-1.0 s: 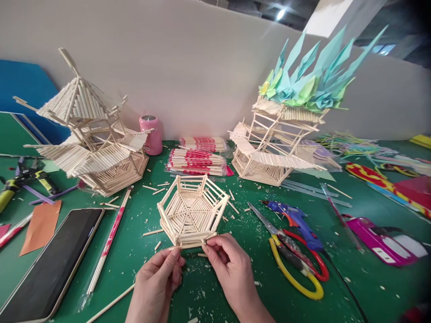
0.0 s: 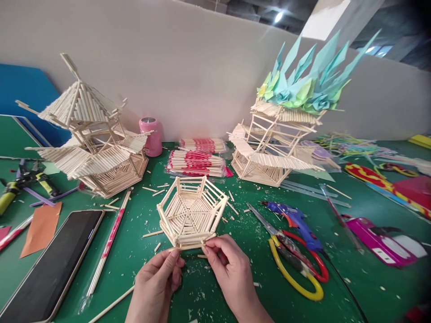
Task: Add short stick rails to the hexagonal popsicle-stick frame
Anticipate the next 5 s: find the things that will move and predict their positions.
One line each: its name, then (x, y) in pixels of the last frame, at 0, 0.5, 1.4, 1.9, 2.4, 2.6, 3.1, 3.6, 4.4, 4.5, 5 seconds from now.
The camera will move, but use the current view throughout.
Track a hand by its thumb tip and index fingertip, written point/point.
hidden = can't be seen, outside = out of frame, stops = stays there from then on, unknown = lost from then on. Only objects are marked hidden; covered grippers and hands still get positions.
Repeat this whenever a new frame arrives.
left hand: (183, 249)/(183, 254) (182, 247)/(182, 257) (183, 247)/(183, 264) (176, 261)/(170, 248) (175, 253)/(176, 249) stops
right hand: (207, 247)/(205, 250) (191, 260)/(185, 266) (188, 245)/(188, 262) (187, 245)/(186, 257) stops

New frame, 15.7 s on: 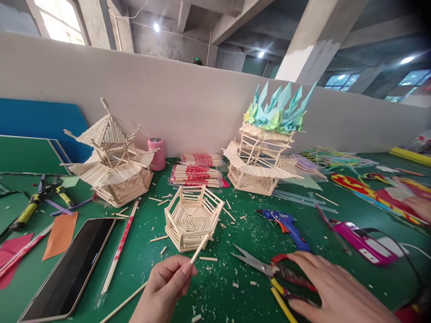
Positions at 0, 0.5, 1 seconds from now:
red and yellow scissors: (279, 278) (281, 291) (281, 291)
short wooden stick: (199, 249) (201, 253) (210, 264)
left hand: (193, 263)/(195, 283) (194, 265)/(197, 281) (202, 274)/(202, 291)

